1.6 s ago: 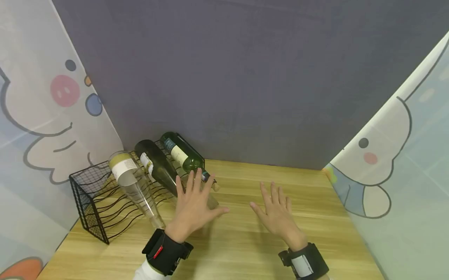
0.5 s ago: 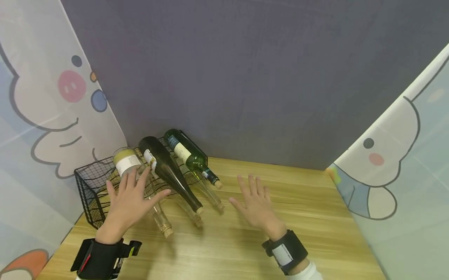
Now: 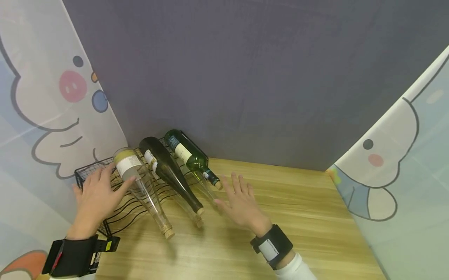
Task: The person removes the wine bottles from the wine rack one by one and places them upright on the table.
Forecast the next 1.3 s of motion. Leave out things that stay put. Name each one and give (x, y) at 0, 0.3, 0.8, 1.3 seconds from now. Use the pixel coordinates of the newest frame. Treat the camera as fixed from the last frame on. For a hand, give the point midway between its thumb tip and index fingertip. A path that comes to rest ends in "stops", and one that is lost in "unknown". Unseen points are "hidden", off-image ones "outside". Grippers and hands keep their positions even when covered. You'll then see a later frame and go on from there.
left hand: (116, 170) (100, 175) (84, 179) (81, 181)

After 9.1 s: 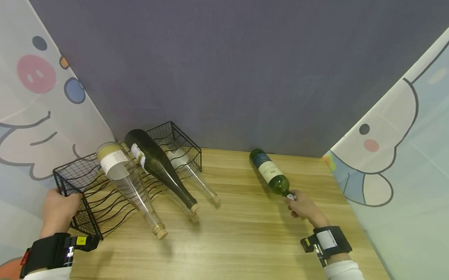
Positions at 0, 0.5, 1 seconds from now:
right hand: (286, 201) (291, 195) (301, 178)

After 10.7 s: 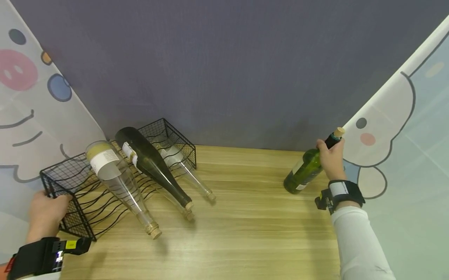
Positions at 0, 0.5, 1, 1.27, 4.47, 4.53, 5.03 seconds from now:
right hand: (328, 137) (330, 137) (326, 140) (334, 131) (166, 198) (166, 197) (170, 196)

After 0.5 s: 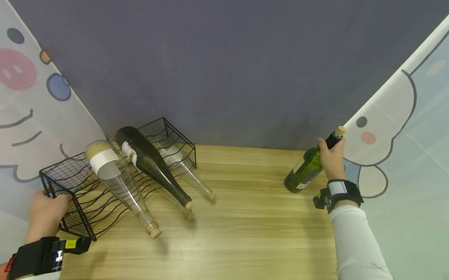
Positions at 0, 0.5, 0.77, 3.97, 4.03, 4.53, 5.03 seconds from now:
right hand: (330, 136) (326, 139) (335, 130) (166, 198) (166, 197) (170, 196) (173, 197)

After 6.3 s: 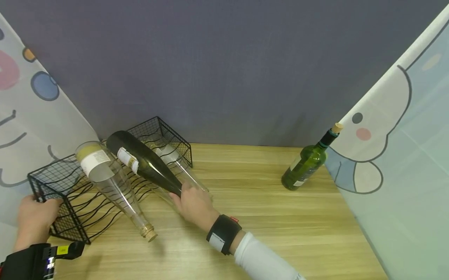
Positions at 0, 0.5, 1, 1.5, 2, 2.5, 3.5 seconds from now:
dark tapered wine bottle with white and gold label: (149, 164) (155, 168) (158, 171) (163, 174) (165, 176) stops
right hand: (175, 199) (180, 199) (183, 205) (190, 209) (189, 197) (190, 198) (191, 201)

